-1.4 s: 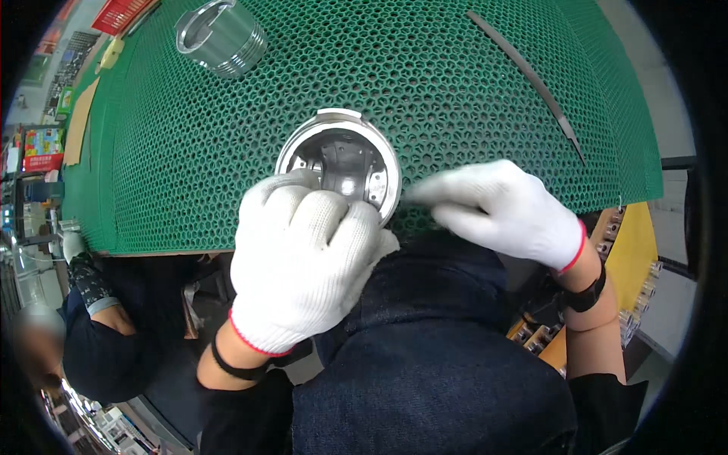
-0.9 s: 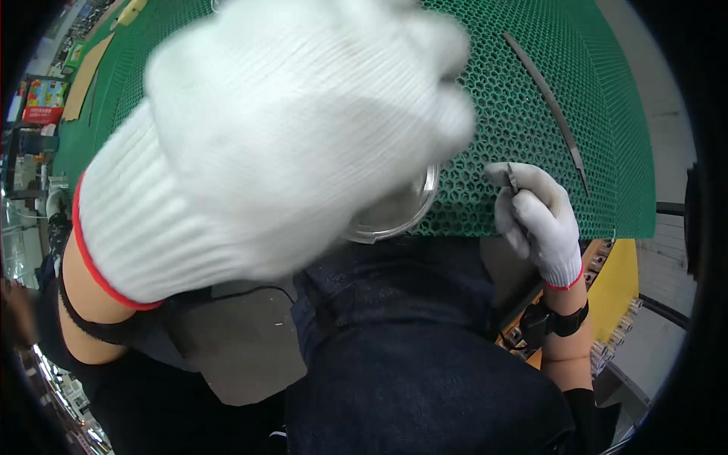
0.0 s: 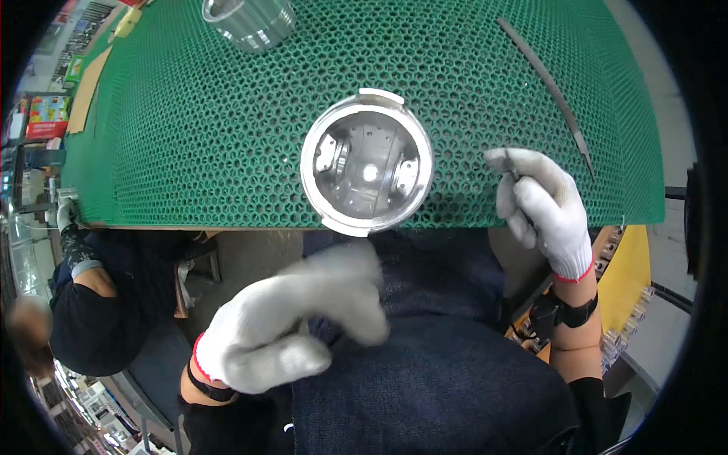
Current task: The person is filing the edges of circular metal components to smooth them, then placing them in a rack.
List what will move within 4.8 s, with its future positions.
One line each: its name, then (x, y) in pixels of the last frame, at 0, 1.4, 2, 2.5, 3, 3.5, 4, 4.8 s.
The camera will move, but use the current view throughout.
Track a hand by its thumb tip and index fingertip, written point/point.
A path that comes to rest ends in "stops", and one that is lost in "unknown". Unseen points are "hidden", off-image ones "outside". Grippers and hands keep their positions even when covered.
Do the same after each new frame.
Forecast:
silver metal piston: (366, 165) (381, 182) (386, 184) (333, 154) (125, 106) (125, 106) (125, 106) hidden
silver metal piston: (250, 20) (250, 20) (250, 20) (250, 20) (264, 7) (376, 182) (375, 210) (413, 175)
long metal file: (553, 91) (413, 128) (535, 55) (539, 71) stops
left hand: (330, 352)/(346, 235) (398, 247)/(373, 204) (374, 307)/(312, 193) (328, 220)/(309, 170) (280, 19)/outside (338, 146)/(332, 121) (381, 280)/(370, 267) (385, 226)/(385, 199)
right hand: (523, 180)/(493, 155) (512, 219)/(471, 164) (552, 137)/(553, 90) (517, 179)/(512, 145) (512, 191)/(513, 152) (487, 175)/(457, 138) (457, 226)/(428, 200) (536, 175)/(519, 129)

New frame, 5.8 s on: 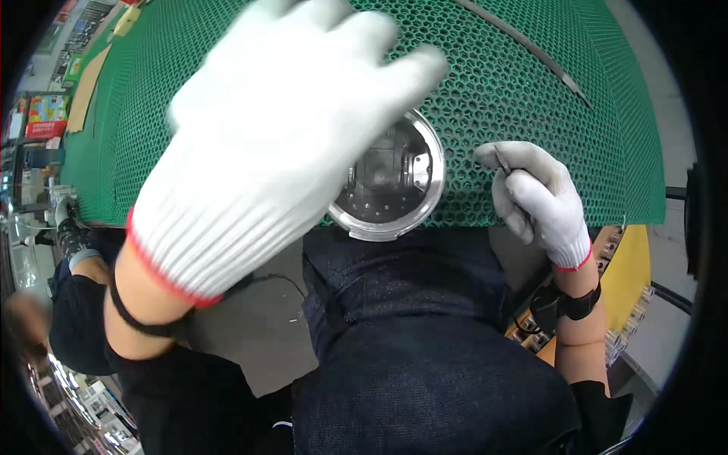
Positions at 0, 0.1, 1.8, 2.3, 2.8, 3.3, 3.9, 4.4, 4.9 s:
silver metal piston: (384, 176) (392, 179) hidden (210, 95) (210, 95) (210, 95) hidden hidden hidden
small metal deburring scraper: (503, 164) (507, 165) (533, 88) stops
wire-sided cart of stacked pistons: (620, 293) (620, 293) (620, 293) (620, 293) (620, 293) (587, 315) (617, 296) (617, 301) (610, 300)
left hand: (333, 121)/(399, 66) (413, 83)/(447, 53) (308, 154)/(292, 100) (372, 169)/(384, 119) (362, 178)/(373, 150) (357, 172)/(364, 140) (338, 161)/(323, 140) (333, 149)/(318, 135) (311, 128)/(290, 101)
right hand: (510, 174)/(479, 151) (514, 173)/(484, 151) (527, 344)/(538, 336) (516, 343)/(520, 337) (504, 371)/(506, 369) (491, 425)/(507, 415) (477, 429)/(489, 425) (467, 430)/(479, 428) (472, 428)/(479, 425)

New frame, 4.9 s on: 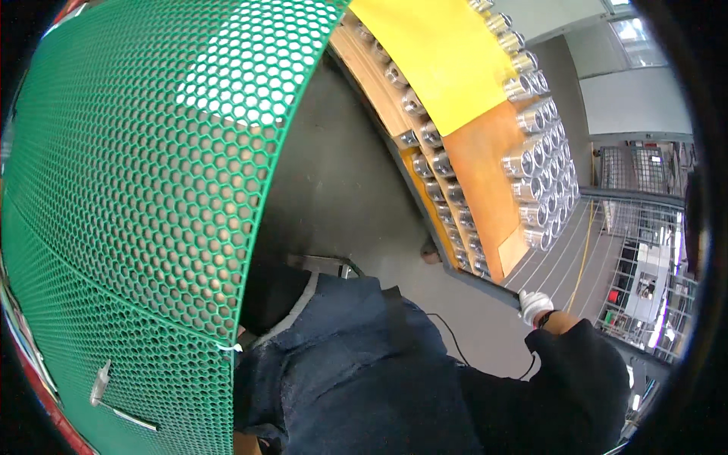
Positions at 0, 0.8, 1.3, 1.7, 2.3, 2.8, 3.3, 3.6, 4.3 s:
small metal deburring scraper: (132, 419) (132, 419) (132, 419) (132, 419) (132, 419) (132, 419) (89, 398) (76, 370) (98, 327)
silver metal piston: hidden hidden hidden hidden hidden hidden (191, 230) (80, 250) (53, 297)
silver metal piston: hidden hidden hidden hidden hidden hidden (66, 235) (32, 267) (35, 271)
left hand: outside outside/(162, 452) outside/(157, 450) outside/(139, 451) (184, 419)/(171, 401) (152, 416)/(134, 405) (131, 389)/(104, 376) (115, 387)/(102, 380) (182, 394)/(104, 340)
right hand: (521, 312)/(525, 297) (522, 306)/(529, 288) (516, 303)/(522, 290) (498, 268)/(504, 262) (513, 163)/(511, 159) (512, 160)/(509, 144) (140, 137)/(88, 129) (47, 220)/(26, 208) (92, 292)/(114, 305)

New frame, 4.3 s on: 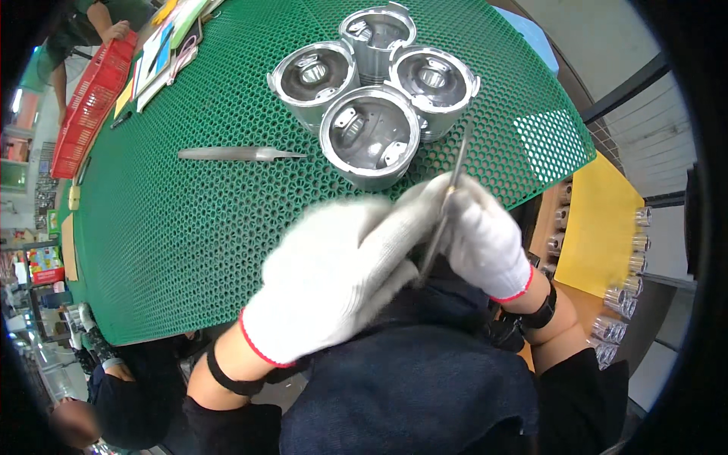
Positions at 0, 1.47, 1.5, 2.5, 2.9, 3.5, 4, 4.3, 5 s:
small metal deburring scraper: (447, 205) (302, 259) (303, 258) (343, 199) (365, 177) (370, 187) (372, 194) (368, 186) (377, 181)
silver metal piston: (370, 136) (215, 288) (214, 290) (237, 267) (251, 253) (239, 269) (250, 269) (239, 268) (199, 284)
left hand: (396, 275)/(421, 208) (268, 318)/(239, 314) (271, 317)/(243, 310) (272, 328)/(215, 272) (232, 251)/(246, 221) (253, 261)/(262, 237) (260, 353)/(236, 293) (254, 335)/(248, 296) (267, 299)/(249, 281)
right hand: (462, 190)/(416, 195) (335, 253)/(318, 246) (335, 254)/(318, 246) (366, 199)/(346, 193) (383, 176)/(359, 166) (382, 189)/(370, 179) (390, 202)/(367, 191) (387, 192)/(362, 183) (391, 170)/(365, 161)

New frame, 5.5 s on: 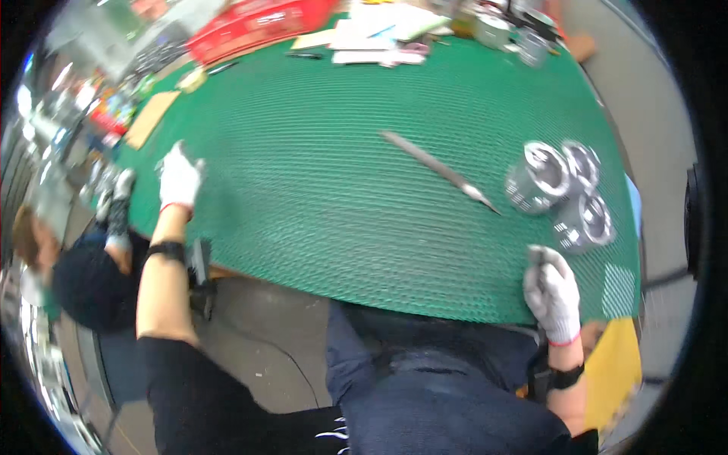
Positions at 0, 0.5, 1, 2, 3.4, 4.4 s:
small metal deburring scraper: (544, 270) (548, 278) (529, 287) (486, 306) (544, 268) (527, 281)
silver metal piston: (322, 196) (240, 159) (240, 159) hidden hidden hidden
silver metal piston: (537, 177) (537, 177) (452, 255) (445, 276) (456, 274) (452, 258)
left hand: (197, 161)/(184, 144) (496, 184)/(533, 154) (436, 249)/(430, 233) (442, 341)/(452, 320) (464, 233)/(508, 210) (410, 296)/(422, 271)
right hand: (546, 264)/(530, 250) (552, 281)/(532, 264) (528, 281)/(513, 253) (500, 315)/(482, 299) (544, 275)/(526, 262) (532, 286)/(517, 270)

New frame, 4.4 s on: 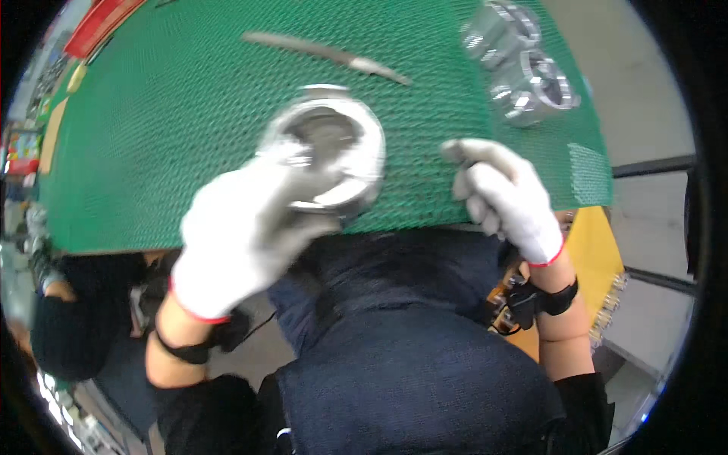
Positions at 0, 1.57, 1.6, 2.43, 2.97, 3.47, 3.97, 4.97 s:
long metal file: (326, 53) (326, 53) (326, 53) (326, 53) (326, 53) (326, 53) (326, 53) (386, 68)
small metal deburring scraper: (466, 163) hidden hidden hidden (450, 156) (484, 146) (482, 143) (416, 71)
silver metal piston: (324, 154) (91, 161) stops
silver metal piston: (533, 88) (334, 153) (328, 156) (343, 141) (351, 178) (379, 186) (356, 168) (352, 167)
left hand: (307, 222)/(304, 185) (343, 176)/(338, 161) (340, 193)/(336, 177) (348, 207)/(341, 175) (349, 236)/(362, 206) (381, 111)/(416, 85) (301, 279)/(303, 173) (383, 227)/(351, 189)
right hand: (477, 168)/(449, 151) (441, 170)/(403, 143) (439, 178)/(404, 151) (495, 138)/(467, 105) (469, 166)/(438, 155) (491, 155)/(461, 143) (488, 151)/(459, 138) (407, 92)/(391, 39)

